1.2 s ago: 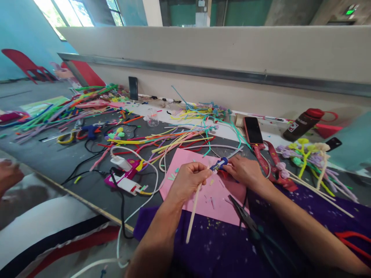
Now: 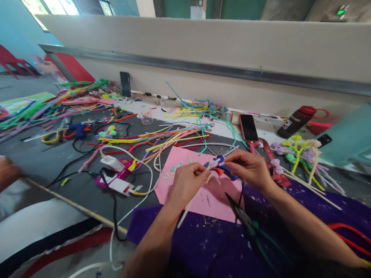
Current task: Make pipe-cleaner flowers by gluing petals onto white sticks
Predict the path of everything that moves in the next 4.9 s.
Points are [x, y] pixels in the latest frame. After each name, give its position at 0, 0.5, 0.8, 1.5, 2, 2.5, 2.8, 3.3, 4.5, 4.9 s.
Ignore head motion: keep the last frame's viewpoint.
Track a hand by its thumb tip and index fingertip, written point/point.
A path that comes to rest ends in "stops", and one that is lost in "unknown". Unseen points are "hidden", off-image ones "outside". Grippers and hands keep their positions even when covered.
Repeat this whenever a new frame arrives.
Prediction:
white stick with pale pink pipe-cleaner flower: [194, 195] [204, 181] [204, 181] [204, 181] [198, 192] [196, 196] [196, 195] [190, 193] [195, 200] [194, 202]
left hand: [211, 172]/[208, 177] [209, 175]/[209, 179] [209, 176]/[209, 179] [210, 177]/[211, 181] [210, 177]/[212, 179] [211, 176]/[212, 180] [210, 175]/[211, 179] [211, 168]/[208, 175] [222, 184]/[215, 192] [221, 184]/[215, 192]
right hand: [225, 166]/[224, 166] [221, 169]/[221, 170] [220, 170]/[219, 172] [221, 171]/[219, 173] [222, 171]/[220, 172] [222, 170]/[221, 172] [222, 170]/[220, 171] [227, 162]/[222, 161] [228, 173]/[227, 175] [227, 173]/[227, 176]

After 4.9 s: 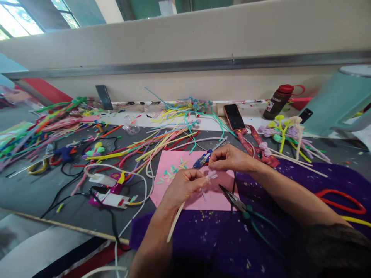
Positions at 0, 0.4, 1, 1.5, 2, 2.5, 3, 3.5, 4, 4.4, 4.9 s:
blue hot glue gun: [205, 158] [205, 158] [205, 158] [205, 158] [205, 158] [205, 158] [205, 158] [205, 158] [205, 158] [209, 158] [210, 144]
white stick with pale pink pipe-cleaner flower: [184, 202] [184, 203] [185, 203] [186, 203] [187, 202] [183, 195] [187, 194] [185, 193] [184, 185] [183, 182] [178, 181]
left hand: [208, 179]/[204, 187] [209, 180]/[205, 188] [207, 179]/[206, 186] [207, 178]/[206, 185] [207, 177]/[206, 184] [201, 171]/[204, 176] [197, 167]/[201, 174] [194, 164]/[199, 172] [190, 163]/[192, 165] [185, 160]/[190, 162] [176, 158]/[182, 160]
right hand: [212, 168]/[213, 170] [212, 166]/[214, 170] [212, 169]/[214, 171] [212, 170]/[214, 172] [212, 166]/[213, 171] [212, 150]/[209, 157] [207, 160]/[206, 165] [207, 162]/[205, 166] [215, 159]/[216, 162] [216, 167]/[219, 164] [216, 151]/[213, 151]

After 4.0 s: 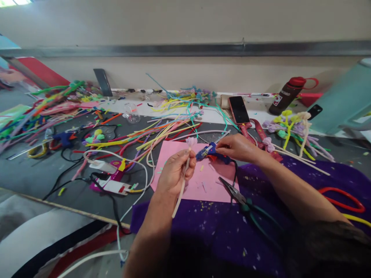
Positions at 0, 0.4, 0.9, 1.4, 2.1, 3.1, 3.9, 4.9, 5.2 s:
blue hot glue gun: [210, 150] [209, 151] [211, 135] [220, 127] [218, 139] [217, 143] [216, 144] [211, 143] [208, 150]
white stick with pale pink pipe-cleaner flower: [185, 175] [184, 172] [179, 171] [180, 173] [177, 182] [179, 182] [179, 182] [181, 180] [185, 180]
left hand: [192, 154]/[194, 156] [187, 150]/[192, 153] [178, 148]/[184, 150] [180, 148]/[187, 153] [183, 150]/[189, 156] [185, 151]/[192, 157] [186, 151]/[192, 158] [187, 150]/[192, 153] [189, 152]/[194, 156]
right hand: [217, 151]/[218, 154] [217, 160]/[220, 157] [219, 143]/[216, 143] [223, 146]/[216, 143] [222, 153]/[223, 150] [219, 155]/[219, 153] [218, 155]/[217, 152] [211, 147]/[215, 152] [211, 154]/[217, 154]

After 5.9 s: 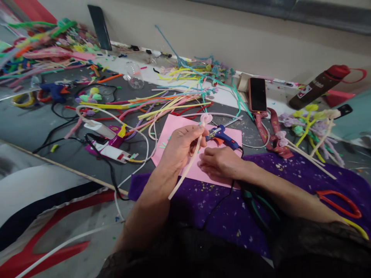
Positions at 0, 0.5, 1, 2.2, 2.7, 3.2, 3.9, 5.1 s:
white stick with pale pink pipe-cleaner flower: [193, 158] [195, 163] [201, 169] [199, 174] [196, 173] [197, 173] [190, 168] [189, 171]
left hand: [204, 129]/[208, 135] [207, 132]/[209, 138] [214, 135]/[212, 143] [217, 138]/[212, 148] [218, 140]/[214, 146] [216, 141]/[214, 147] [218, 144]/[219, 155] [223, 150]/[221, 162]
right hand: [204, 166]/[204, 164] [217, 143]/[218, 144] [218, 141]/[217, 141] [224, 143]/[218, 143] [224, 141]/[221, 141] [227, 142]/[220, 141] [238, 135]/[234, 135] [233, 142]/[227, 145]

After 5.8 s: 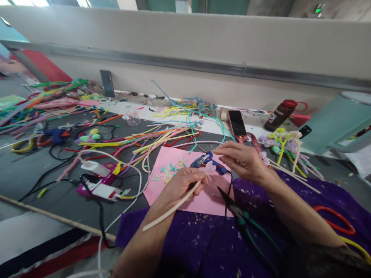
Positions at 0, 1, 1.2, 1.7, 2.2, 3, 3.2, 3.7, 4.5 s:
white stick with pale pink pipe-cleaner flower: [181, 202] [194, 207] [196, 208] [197, 205] [199, 204] [196, 205] [195, 205] [195, 201] [194, 198]
left hand: [206, 173]/[208, 184] [204, 170]/[204, 177] [204, 171]/[201, 177] [206, 173]/[202, 180] [209, 176]/[204, 182] [209, 175]/[204, 181] [206, 172]/[203, 178] [205, 171]/[200, 178] [202, 168]/[200, 173]
right hand: [222, 160]/[212, 155] [219, 156]/[213, 152] [215, 161]/[209, 159] [212, 161]/[210, 162] [212, 161]/[213, 165] [212, 159]/[209, 165] [218, 151]/[210, 157] [214, 156]/[210, 160] [212, 166]/[215, 168]

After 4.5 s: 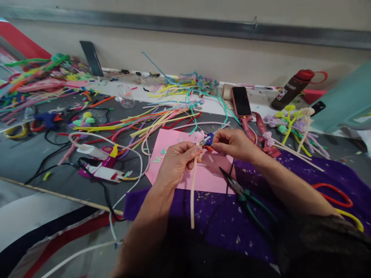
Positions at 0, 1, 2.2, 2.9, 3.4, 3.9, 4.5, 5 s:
white stick with pale pink pipe-cleaner flower: [194, 178] [191, 176] [192, 177] [190, 182] [194, 179] [196, 179] [194, 184] [189, 189]
right hand: [213, 147]/[215, 148] [216, 157]/[218, 160] [213, 158]/[213, 158] [209, 163]/[207, 164] [210, 150]/[206, 151] [207, 151]/[205, 152] [206, 154]/[204, 155] [209, 156]/[206, 156]

